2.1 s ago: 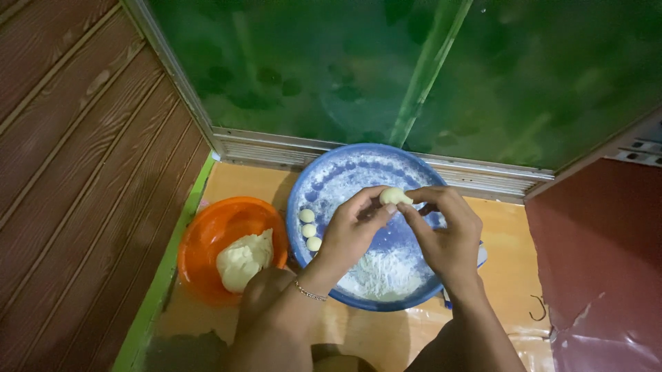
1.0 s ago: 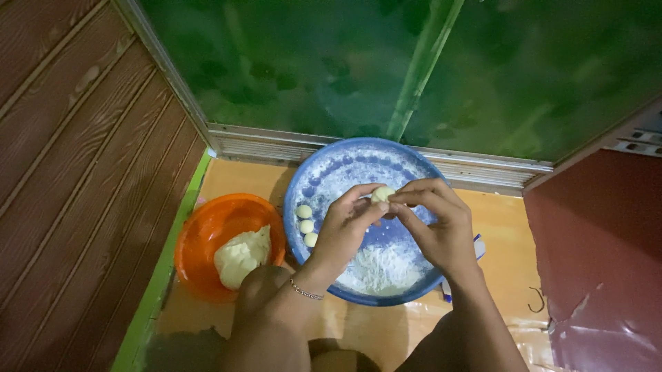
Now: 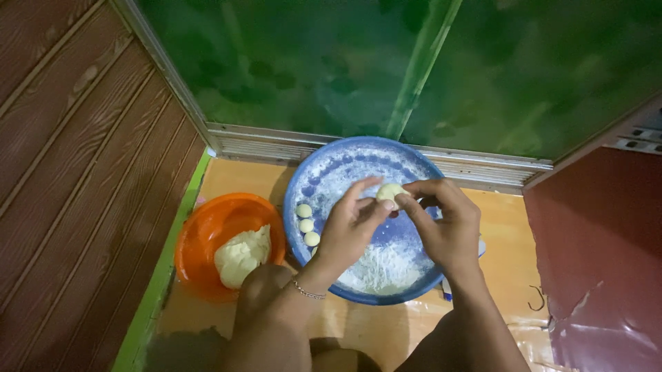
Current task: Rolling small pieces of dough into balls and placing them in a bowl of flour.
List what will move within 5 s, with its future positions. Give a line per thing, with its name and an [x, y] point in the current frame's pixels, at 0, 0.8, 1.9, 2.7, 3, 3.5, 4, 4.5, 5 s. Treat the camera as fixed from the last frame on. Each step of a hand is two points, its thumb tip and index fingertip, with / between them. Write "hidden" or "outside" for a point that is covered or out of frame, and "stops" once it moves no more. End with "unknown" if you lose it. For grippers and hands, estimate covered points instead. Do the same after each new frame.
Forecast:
left hand: [394, 203]/[388, 183] [392, 202]/[388, 192] [386, 199]/[383, 188] [388, 200]/[382, 196] [387, 201]/[389, 195] [388, 199]/[387, 188] [388, 197]/[386, 190] [385, 198]/[388, 190] [388, 201]/[383, 192]

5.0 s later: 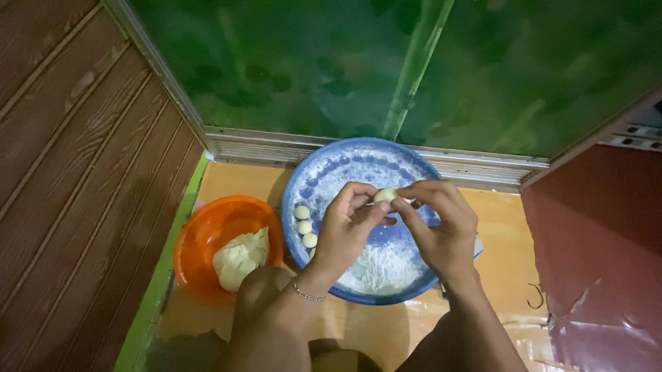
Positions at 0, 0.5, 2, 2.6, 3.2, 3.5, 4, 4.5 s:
left hand: [385, 203]/[380, 194] [378, 197]/[383, 189] [384, 221]/[389, 181] [385, 225]/[392, 183] [386, 227]/[392, 185] [385, 226]/[390, 191] [376, 190]/[394, 185] [355, 180]/[393, 187]
right hand: [393, 198]/[399, 191] [396, 209]/[388, 206] [401, 203]/[412, 186] [398, 203]/[410, 183] [394, 204]/[409, 177] [389, 205]/[401, 173] [389, 204]/[400, 169] [388, 210]/[413, 171]

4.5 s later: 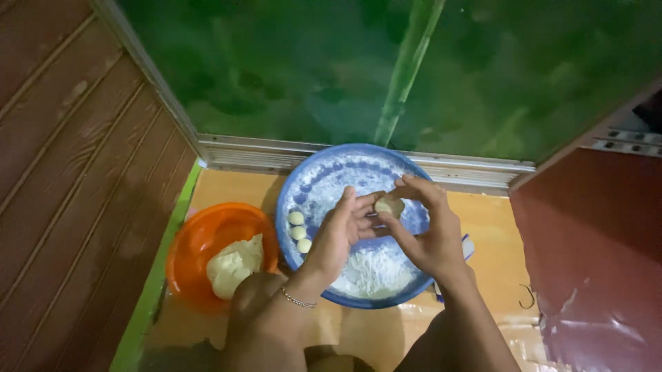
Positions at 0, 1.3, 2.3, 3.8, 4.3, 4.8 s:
left hand: [348, 187]/[385, 193] [340, 183]/[385, 190] [330, 181]/[384, 191] [342, 188]/[387, 192] [348, 191]/[389, 190] [356, 196]/[391, 191]
right hand: [381, 215]/[404, 177] [399, 208]/[429, 168] [403, 206]/[441, 162] [389, 220]/[431, 175] [383, 220]/[418, 177] [381, 219]/[410, 182]

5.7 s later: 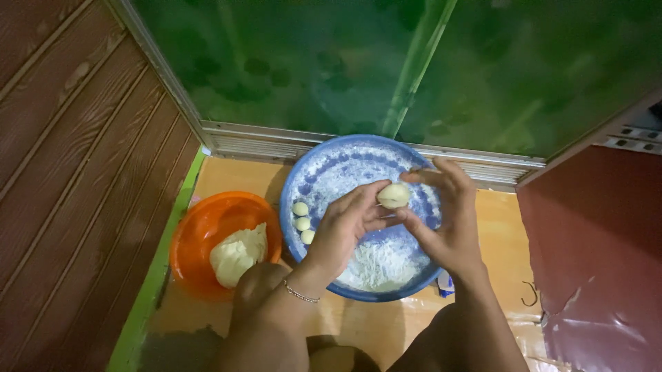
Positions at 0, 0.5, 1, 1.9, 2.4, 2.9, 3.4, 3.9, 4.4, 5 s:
small pale dough ball: [393, 195] [395, 207] [399, 208] [395, 212] [395, 218] [389, 218] [395, 215] [393, 197] [358, 227] hidden
left hand: [369, 190]/[391, 181] [382, 202]/[393, 193] [383, 202]/[392, 194] [392, 209]/[396, 197] [385, 209]/[398, 199] [380, 206]/[393, 201] [386, 205]/[390, 186] [383, 195]/[366, 164] [330, 170]/[379, 167] [348, 187]/[399, 177]
right hand: [395, 211]/[436, 158] [399, 203]/[415, 164] [389, 208]/[413, 162] [416, 196]/[417, 166] [413, 207]/[425, 171] [395, 224]/[400, 182] [398, 210]/[395, 183] [384, 212]/[389, 185] [355, 245]/[341, 207] [364, 228]/[354, 188]

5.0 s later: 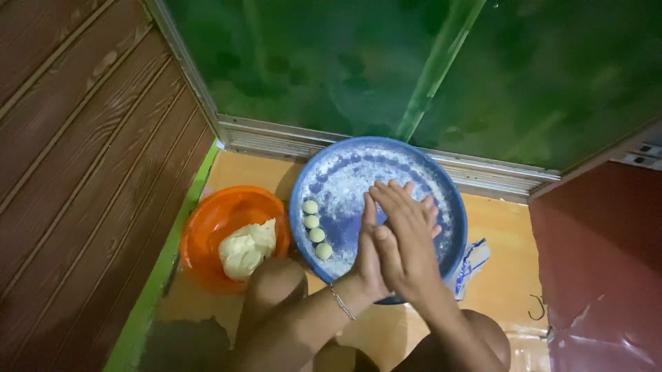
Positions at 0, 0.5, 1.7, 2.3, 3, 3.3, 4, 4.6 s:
left hand: [363, 191]/[413, 183] [333, 196]/[396, 171] [337, 182]/[411, 173] [333, 185]/[408, 179] [341, 188]/[404, 177] [356, 190]/[418, 184] [357, 210]/[419, 196] [355, 211]/[417, 200]
right hand: [379, 230]/[370, 191] [347, 278]/[327, 234] [367, 260]/[351, 222] [378, 254]/[357, 213] [363, 283]/[340, 252] [372, 275]/[349, 234] [343, 295]/[324, 270] [346, 291]/[328, 252]

